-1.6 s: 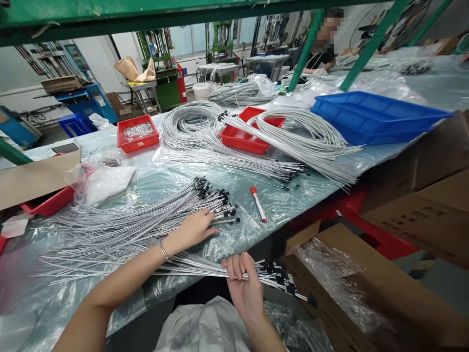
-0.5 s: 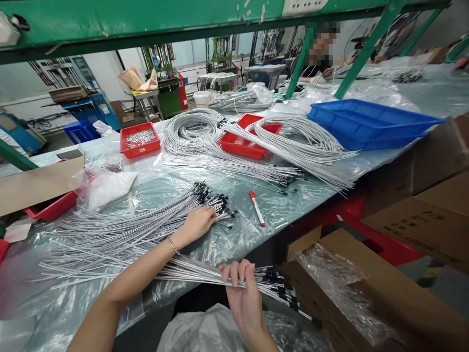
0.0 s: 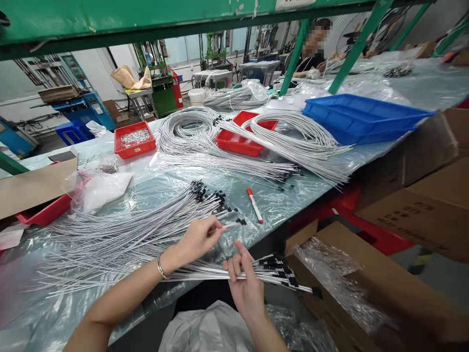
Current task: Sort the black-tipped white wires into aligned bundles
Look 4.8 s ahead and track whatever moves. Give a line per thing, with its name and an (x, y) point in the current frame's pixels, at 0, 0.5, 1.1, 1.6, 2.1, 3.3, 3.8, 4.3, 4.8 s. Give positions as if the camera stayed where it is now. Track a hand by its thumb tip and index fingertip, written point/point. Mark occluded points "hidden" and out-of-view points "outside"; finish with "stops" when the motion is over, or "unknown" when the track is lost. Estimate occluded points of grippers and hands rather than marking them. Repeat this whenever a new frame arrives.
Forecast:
black-tipped white wire: hidden hidden (208, 217) (211, 218) (230, 262) hidden hidden hidden hidden
left hand: (225, 231)/(220, 235) (222, 227)/(217, 225) (218, 223)/(215, 219) (219, 224)/(214, 224) (231, 263)/(221, 263) (222, 220)/(215, 220) (233, 259)/(224, 257) (199, 211)/(194, 214) (198, 204)/(203, 206)
right hand: (245, 253)/(238, 247) (254, 259)/(243, 268) (254, 258)/(245, 274) (253, 257)/(245, 274) (249, 260)/(239, 254) (246, 257)/(241, 242) (253, 258)/(245, 260) (250, 261)/(249, 283) (248, 259)/(248, 281)

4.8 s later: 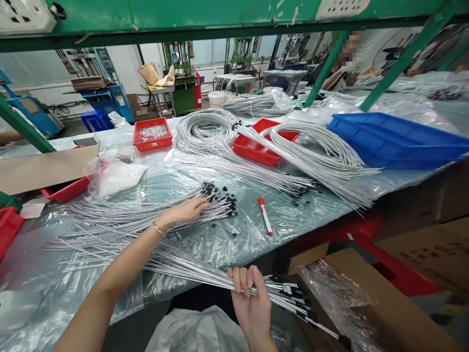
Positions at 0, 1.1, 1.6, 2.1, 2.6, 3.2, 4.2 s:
left hand: (210, 205)/(213, 207) (215, 195)/(214, 196) (215, 206)/(209, 211) (229, 237)/(223, 240) (219, 226)/(215, 226) (220, 228)/(219, 228) (220, 204)/(216, 211)
right hand: (255, 268)/(252, 290) (261, 270)/(247, 278) (257, 268)/(251, 288) (254, 263)/(248, 249) (261, 271)/(248, 274) (250, 263)/(246, 252) (250, 268)/(246, 280)

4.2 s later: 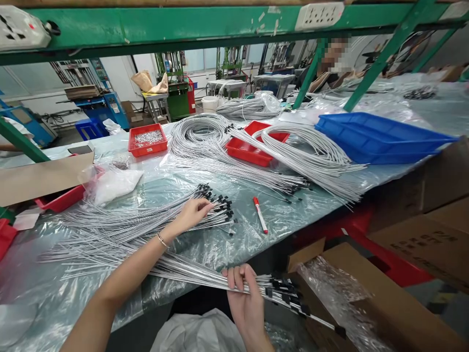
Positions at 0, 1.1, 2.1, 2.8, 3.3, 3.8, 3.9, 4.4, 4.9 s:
black-tipped white wire: (208, 205) (222, 236) hidden hidden hidden hidden hidden hidden hidden
black-tipped white wire: hidden hidden hidden (214, 217) (232, 262) hidden hidden hidden hidden
left hand: (215, 205)/(212, 213) (233, 241)/(225, 245) (216, 210)/(209, 215) (222, 221)/(215, 223) (223, 262)/(224, 264) (218, 220)/(214, 221) (218, 217)/(214, 221) (213, 210)/(213, 211) (223, 236)/(220, 235)
right hand: (247, 266)/(243, 278) (249, 262)/(242, 256) (247, 269)/(241, 275) (246, 259)/(239, 248) (243, 263)/(237, 257) (251, 265)/(243, 279) (250, 264)/(245, 279) (247, 260)/(240, 265) (249, 264)/(241, 264)

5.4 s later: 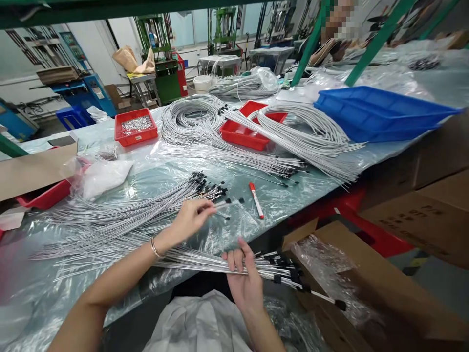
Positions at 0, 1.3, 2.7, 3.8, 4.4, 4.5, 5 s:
black-tipped white wire: hidden hidden hidden hidden (203, 186) (202, 186) (233, 250)
left hand: (218, 211)/(218, 214) (233, 247)/(228, 250) (217, 215)/(215, 217) (237, 254)/(233, 254) (207, 184)/(205, 188) (206, 183)/(203, 188) (237, 242)/(228, 246)
right hand: (249, 251)/(240, 243) (246, 242)/(236, 238) (248, 249)/(239, 247) (249, 243)/(243, 239) (251, 247)/(247, 254) (251, 246)/(246, 251) (251, 246)/(242, 246)

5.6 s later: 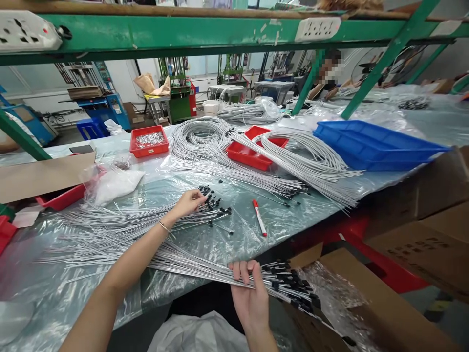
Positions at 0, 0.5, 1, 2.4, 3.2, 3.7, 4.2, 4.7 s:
left hand: (208, 197)/(203, 202) (243, 265)/(237, 269) (209, 201)/(207, 205) (205, 212)/(199, 218) (226, 248)/(224, 249) (201, 221)/(199, 223) (207, 215)/(203, 215) (225, 243)/(223, 243)
right hand: (257, 263)/(249, 271) (254, 259)/(246, 259) (258, 263)/(248, 273) (257, 264)/(247, 269) (249, 256)/(243, 246) (254, 265)/(245, 271) (248, 262)/(244, 265) (247, 259)/(245, 246)

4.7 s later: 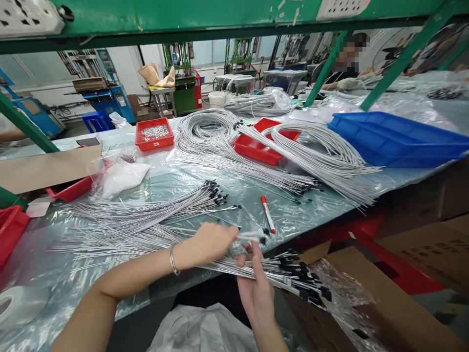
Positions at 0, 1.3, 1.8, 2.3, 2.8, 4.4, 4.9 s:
black-tipped white wire: hidden hidden (222, 213) (225, 249) hidden hidden hidden
left hand: (233, 239)/(231, 238) (213, 212)/(211, 213) (227, 216)/(225, 217) (229, 221)/(220, 225) (206, 193)/(205, 195) (212, 202)/(209, 205) (214, 196)/(211, 199)
right hand: (256, 255)/(253, 242) (260, 259)/(253, 260) (257, 262)/(250, 250) (260, 257)/(253, 259) (258, 260)/(255, 272) (254, 256)/(250, 247) (253, 253)/(249, 244)

